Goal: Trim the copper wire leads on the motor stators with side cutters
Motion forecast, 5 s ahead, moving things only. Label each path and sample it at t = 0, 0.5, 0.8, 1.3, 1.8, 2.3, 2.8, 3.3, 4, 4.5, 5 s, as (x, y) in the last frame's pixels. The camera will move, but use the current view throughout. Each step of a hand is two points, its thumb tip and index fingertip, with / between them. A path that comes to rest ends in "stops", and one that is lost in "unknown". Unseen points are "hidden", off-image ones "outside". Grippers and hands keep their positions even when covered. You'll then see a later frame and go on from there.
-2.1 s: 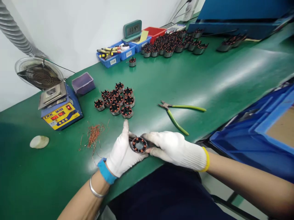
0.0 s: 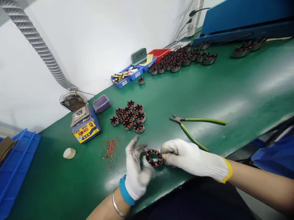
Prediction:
green-handled side cutters: (189, 125) (189, 125) (189, 125) (189, 125) (189, 125) (185, 123) (190, 129) (183, 139) (168, 160) (175, 129) (175, 129)
copper-wound motor stator: (154, 158) (166, 168) (164, 169) (165, 180) (155, 168) (146, 160) (144, 155) (143, 152) (140, 153) (138, 160) (170, 87)
left hand: (154, 164)/(139, 142) (164, 186)/(168, 178) (149, 153)/(164, 165) (180, 211)/(166, 182) (165, 171)/(158, 156) (155, 168)/(149, 153) (147, 156)/(149, 158) (147, 153)/(148, 157) (145, 152)/(145, 152) (120, 141)/(123, 137) (145, 136)/(140, 126)
right hand: (164, 158)/(170, 163) (170, 166)/(177, 169) (174, 170)/(191, 175) (176, 176)/(194, 184) (172, 166)/(168, 158) (187, 143)/(183, 140) (202, 138)/(192, 123) unknown

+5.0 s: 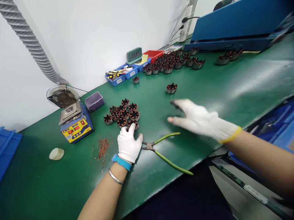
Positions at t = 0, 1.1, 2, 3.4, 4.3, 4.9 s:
copper-wound motor stator: (133, 125) (139, 156) (139, 156) (142, 162) (143, 163) (147, 163)
left hand: (139, 134)/(134, 125) (145, 158)/(129, 136) (143, 162)/(127, 133) (146, 163)/(148, 160) (147, 163)/(148, 161) (141, 152)/(142, 152)
right hand: (168, 121)/(170, 106) (150, 151)/(155, 155) (152, 143)/(155, 146) (155, 158)/(159, 159) (147, 162)/(153, 167) (158, 165)/(162, 171)

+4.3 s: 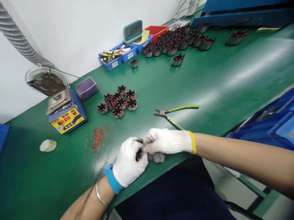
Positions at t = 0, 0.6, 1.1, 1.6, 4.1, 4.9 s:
green-handled side cutters: (174, 116) (174, 116) (174, 116) (174, 116) (155, 153) (157, 130)
copper-wound motor stator: (140, 154) (148, 158) (166, 180) (167, 193) (124, 144) (120, 150)
left hand: (143, 153)/(145, 151) (137, 143)/(139, 143) (137, 176)/(141, 165) (158, 191)/(150, 162) (130, 139)/(132, 141) (102, 131)/(108, 126)
right hand: (144, 153)/(150, 157) (155, 155)/(159, 161) (166, 170)/(177, 174) (172, 183)/(184, 184) (153, 161)/(145, 153) (124, 156)/(121, 139)

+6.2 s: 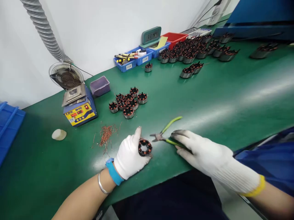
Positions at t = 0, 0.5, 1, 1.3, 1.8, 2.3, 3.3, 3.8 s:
green-handled side cutters: (169, 136) (183, 130) stops
left hand: (147, 154)/(139, 126) (148, 154)/(133, 126) (150, 157)/(131, 124) (149, 158)/(131, 124) (149, 157)/(130, 123) (149, 158)/(129, 123) (151, 157)/(136, 126) (153, 156)/(153, 142)
right hand: (179, 147)/(171, 137) (158, 150)/(162, 155) (154, 133)/(155, 135) (153, 140)/(156, 144) (144, 138)/(145, 139) (142, 143)/(141, 142) (156, 155)/(153, 151) (160, 154)/(159, 156)

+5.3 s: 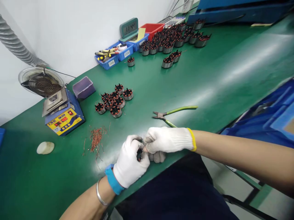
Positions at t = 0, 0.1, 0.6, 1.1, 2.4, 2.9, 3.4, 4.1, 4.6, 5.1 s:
green-handled side cutters: (171, 117) (171, 117) (171, 117) (171, 117) (171, 117) (171, 128) (170, 148) (154, 143) (160, 128) (160, 128)
copper-wound motor stator: (141, 154) (141, 155) (149, 161) (151, 170) (135, 149) (131, 144) (129, 143) (127, 148) (130, 151) (146, 158)
left hand: (142, 155)/(144, 151) (144, 161)/(144, 148) (148, 158)/(148, 151) (129, 152)/(144, 151) (141, 156)/(134, 144) (131, 147)/(133, 145) (131, 141)/(131, 146) (136, 156)/(127, 138) (133, 159)/(130, 146) (140, 172)/(137, 159)
right hand: (145, 153)/(150, 158) (147, 153)/(151, 159) (162, 162)/(168, 170) (166, 174)/(179, 180) (170, 134)/(166, 130) unknown

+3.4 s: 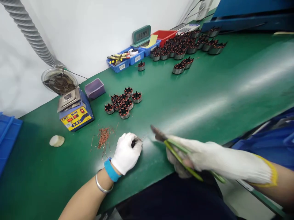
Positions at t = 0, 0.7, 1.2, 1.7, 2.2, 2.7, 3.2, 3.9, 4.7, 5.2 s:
green-handled side cutters: (178, 151) (162, 146) (171, 130) (171, 130) (171, 130) (171, 130) (173, 126) (177, 120) stops
copper-wound motor stator: (136, 144) (134, 148) (136, 152) (153, 159) (186, 76) (188, 71) stops
copper-wound motor stator: (124, 112) (124, 112) (124, 112) (124, 112) (124, 112) (123, 116) (139, 144) (141, 147) stops
left hand: (137, 142)/(138, 147) (142, 157)/(134, 139) (139, 159)/(137, 146) (146, 171)/(145, 158) (145, 150)/(141, 132) (127, 133)/(111, 120) (146, 154)/(131, 125) (143, 157)/(139, 131) (145, 157)/(133, 126) (145, 156)/(129, 124)
right hand: (180, 168)/(158, 150) (166, 153)/(156, 138) (146, 147)/(147, 151) (163, 152)/(169, 157) (190, 77)/(191, 79) (124, 122)/(122, 117) unknown

